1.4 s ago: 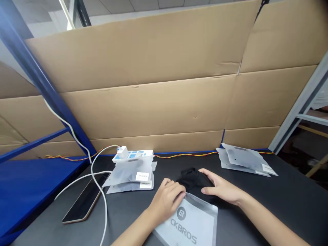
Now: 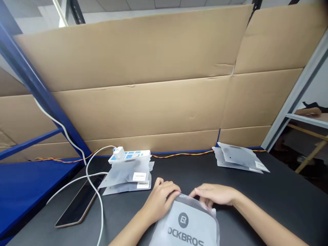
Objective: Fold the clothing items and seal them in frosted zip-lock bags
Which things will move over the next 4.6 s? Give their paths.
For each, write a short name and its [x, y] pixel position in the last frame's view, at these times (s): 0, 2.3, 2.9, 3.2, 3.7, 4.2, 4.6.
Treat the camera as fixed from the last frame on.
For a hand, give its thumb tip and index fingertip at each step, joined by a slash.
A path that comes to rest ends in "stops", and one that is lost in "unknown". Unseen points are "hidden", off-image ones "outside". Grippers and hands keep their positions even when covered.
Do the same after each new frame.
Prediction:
frosted zip bag with ROCKBROS logo: [187, 226] hidden [125, 171] stops
frosted zip bag with white label: [241, 156] [241, 156] [241, 156] [241, 156] [241, 156] [240, 155] [234, 160]
left hand: [178, 191]/[181, 196] [172, 192]/[177, 194] [180, 193]/[184, 181] [182, 187]/[186, 175] [180, 184]/[185, 176] [180, 183]/[185, 176] [181, 180]/[184, 175]

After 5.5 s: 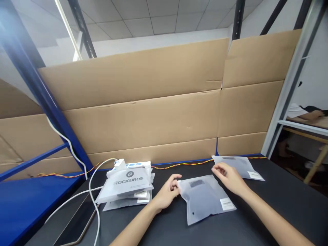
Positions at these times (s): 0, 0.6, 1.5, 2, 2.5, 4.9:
frosted zip bag with white label: [205, 198] [223, 230] [211, 227] [195, 220] [195, 225] [182, 177]
navy garment: hidden hidden hidden hidden [196, 224] [204, 224]
left hand: [184, 191]/[183, 178] [197, 209]/[201, 196] [186, 189]/[186, 194] [177, 183]/[177, 176] [180, 186]/[182, 183] [159, 234]/[160, 225]
right hand: [211, 170]/[212, 176] [196, 206]/[202, 210] [201, 198]/[206, 203] [212, 196]/[211, 199] [199, 219]/[198, 214] [244, 222]/[243, 218]

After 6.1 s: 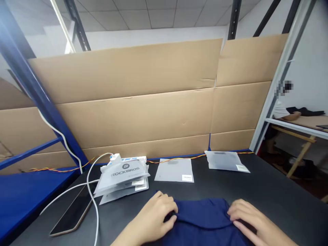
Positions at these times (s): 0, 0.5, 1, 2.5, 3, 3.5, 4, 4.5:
navy garment: [201, 223] [189, 209] [189, 212] [193, 216] [197, 220] [194, 221] [189, 216] [202, 208]
left hand: [174, 215]/[177, 214] [170, 174]/[171, 177] [169, 174]/[170, 178] [173, 178]/[174, 177] outside/[178, 243] [149, 215]/[149, 218] [145, 223]/[143, 222] [191, 242]/[195, 212]
right hand: [236, 223]/[230, 220] [209, 169]/[209, 174] [215, 169]/[214, 174] [218, 181]/[217, 183] [246, 239]/[239, 234] [240, 217]/[235, 210] outside/[163, 237] [204, 239]/[198, 226]

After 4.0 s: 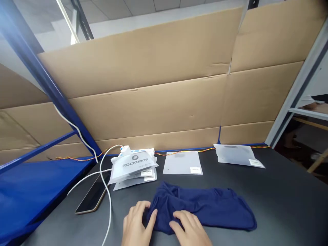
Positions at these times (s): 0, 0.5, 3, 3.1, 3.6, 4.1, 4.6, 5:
frosted zip bag with white label: [183, 163] [183, 163] [191, 207] [191, 207] [191, 208] [185, 204] [189, 203] [194, 207]
navy garment: [197, 208] [211, 201] hidden [197, 172] [199, 183] [195, 182] [192, 178] [202, 187]
left hand: [155, 211]/[152, 210] [199, 232]/[204, 205] [185, 184]/[187, 188] [186, 183]/[187, 188] [187, 184]/[186, 186] [184, 180]/[186, 173] [183, 183]/[184, 179] [183, 183]/[182, 189]
right hand: [169, 245]/[171, 225] [213, 231]/[206, 218] unknown

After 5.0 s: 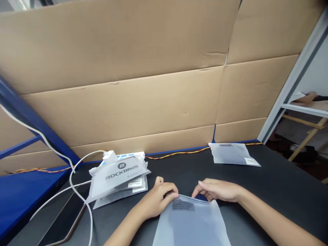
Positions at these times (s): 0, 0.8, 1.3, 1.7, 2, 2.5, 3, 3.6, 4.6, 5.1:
frosted zip bag with white label: [192, 224] [193, 218] [186, 231] [188, 229] [198, 209] [193, 213] [106, 177] [111, 172] stops
left hand: [178, 193]/[177, 200] [175, 194]/[178, 185] [185, 192]/[185, 200] [186, 198]/[185, 201] [176, 202]/[176, 203] [175, 187]/[178, 195] unknown
right hand: [197, 181]/[194, 202] [199, 189]/[196, 182] [186, 201]/[183, 192] [185, 198]/[184, 192] [198, 171]/[199, 168] [192, 179]/[190, 175] [123, 154]/[125, 151] [196, 180]/[191, 172] [201, 182]/[194, 170] [227, 154]/[225, 148]

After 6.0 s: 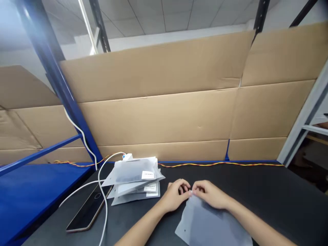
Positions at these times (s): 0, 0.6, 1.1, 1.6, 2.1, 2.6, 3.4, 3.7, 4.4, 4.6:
frosted zip bag with white label: [213, 224] [203, 218] [204, 222] [205, 221] [195, 176] stops
navy garment: hidden hidden [204, 221] [224, 180] [261, 208] [230, 231] [213, 233] [207, 236] outside outside
left hand: [191, 193]/[192, 192] [185, 179]/[183, 186] [186, 181]/[186, 187] [187, 187]/[189, 181] [191, 178]/[194, 171] outside/[241, 229] [171, 226]/[173, 224] [156, 228]/[159, 212] outside outside/[196, 245]
right hand: [194, 191]/[195, 196] [229, 208]/[237, 219] [207, 211]/[203, 203] [226, 175]/[225, 172] [267, 204]/[262, 202] [243, 239]/[240, 233] [250, 229]/[249, 223] [252, 242]/[248, 229] unknown

